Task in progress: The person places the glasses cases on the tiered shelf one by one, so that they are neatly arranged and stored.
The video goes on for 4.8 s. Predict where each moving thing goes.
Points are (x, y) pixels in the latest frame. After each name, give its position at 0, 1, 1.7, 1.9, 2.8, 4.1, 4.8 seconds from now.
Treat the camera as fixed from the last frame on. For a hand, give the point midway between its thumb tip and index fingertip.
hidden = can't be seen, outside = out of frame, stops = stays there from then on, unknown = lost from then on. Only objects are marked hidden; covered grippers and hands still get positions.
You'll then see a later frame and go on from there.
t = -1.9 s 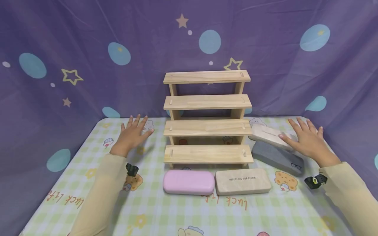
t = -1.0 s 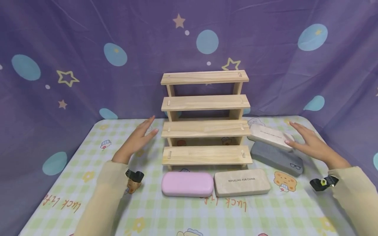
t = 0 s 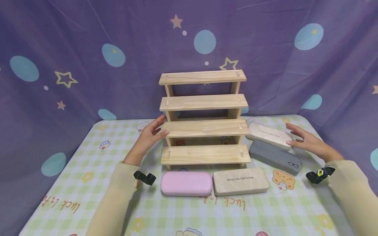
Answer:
white glasses case: (269, 136) (270, 135) (270, 136) (273, 134) (285, 120) (265, 84) (228, 70)
right hand: (283, 132) (279, 138) (277, 138) (279, 137) (294, 123) (274, 82) (236, 67)

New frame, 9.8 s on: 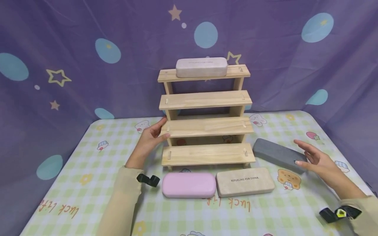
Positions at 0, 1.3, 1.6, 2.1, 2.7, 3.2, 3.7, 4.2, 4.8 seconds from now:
gray glasses case: (280, 156) (281, 155) (281, 156) (281, 155) (284, 151) (292, 137) (298, 122) (286, 111) (258, 103)
right hand: (292, 152) (287, 157) (287, 156) (286, 158) (290, 152) (299, 139) (307, 125) (295, 114) (265, 103)

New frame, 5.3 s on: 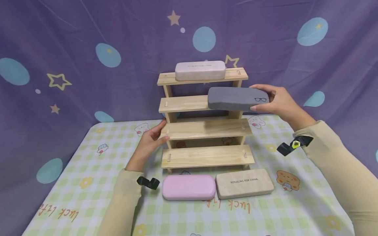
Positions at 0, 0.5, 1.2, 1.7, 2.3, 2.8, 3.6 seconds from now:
gray glasses case: (238, 99) (228, 95) (215, 94) (208, 95) (205, 96) (205, 97) hidden
right hand: (245, 98) (235, 93) (222, 91) (214, 91) (211, 91) (211, 92) unknown

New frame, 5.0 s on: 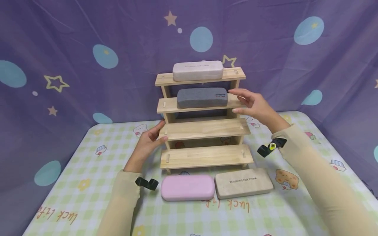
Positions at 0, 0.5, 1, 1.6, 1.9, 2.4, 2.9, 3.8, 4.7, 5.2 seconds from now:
beige glasses case: (244, 183) (244, 183) (244, 183) (244, 183) (244, 183) (243, 183) (243, 184) (245, 186) (242, 158) (231, 142)
right hand: (227, 100) (251, 142) (256, 165) (255, 174) (252, 176) (248, 177) (246, 180) (250, 180) (247, 154) (236, 140)

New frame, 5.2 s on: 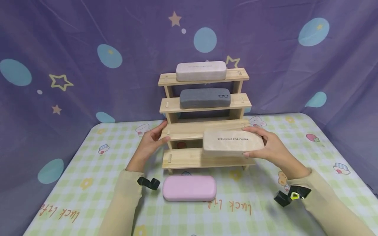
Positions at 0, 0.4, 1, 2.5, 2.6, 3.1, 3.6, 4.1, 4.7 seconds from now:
beige glasses case: (233, 143) (219, 132) (207, 126) (204, 127) stops
right hand: (238, 141) (224, 130) (212, 123) (210, 123) (212, 123) (224, 133) (213, 172) (208, 179) (202, 184)

